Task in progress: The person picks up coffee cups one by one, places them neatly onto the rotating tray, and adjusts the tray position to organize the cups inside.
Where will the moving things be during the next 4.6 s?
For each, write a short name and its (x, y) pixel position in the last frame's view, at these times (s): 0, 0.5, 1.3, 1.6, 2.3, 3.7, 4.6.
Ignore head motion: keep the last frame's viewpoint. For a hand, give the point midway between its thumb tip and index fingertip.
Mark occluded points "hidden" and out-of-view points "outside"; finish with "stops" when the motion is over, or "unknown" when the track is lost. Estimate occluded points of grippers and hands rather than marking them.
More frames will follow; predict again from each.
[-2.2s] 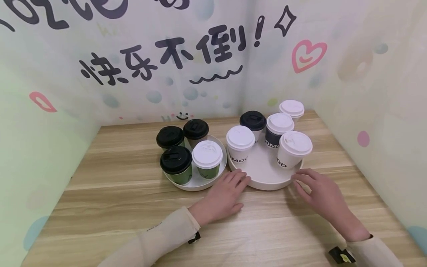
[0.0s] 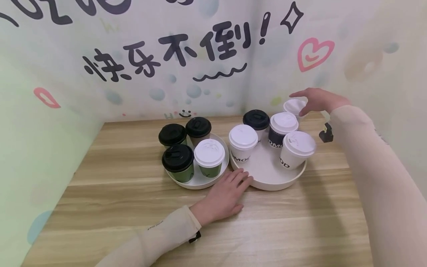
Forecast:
white coffee cup with white lid and black lettering: (294, 112) (292, 111) (291, 110) (293, 110) (306, 108) (317, 93) (299, 104)
right hand: (294, 105) (289, 110) (287, 110) (289, 110) (302, 102) (316, 85) (297, 96)

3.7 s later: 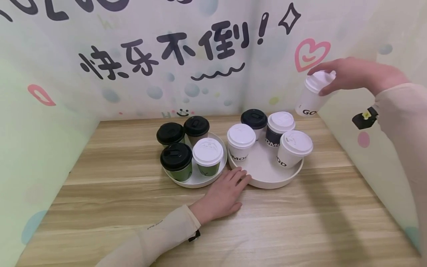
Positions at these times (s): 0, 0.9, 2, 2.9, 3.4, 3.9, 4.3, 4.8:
white coffee cup with white lid and black lettering: (315, 93) (297, 103) (282, 123) (273, 153) (269, 161) stops
right hand: (313, 85) (295, 96) (280, 118) (272, 148) (267, 157) (267, 159) stops

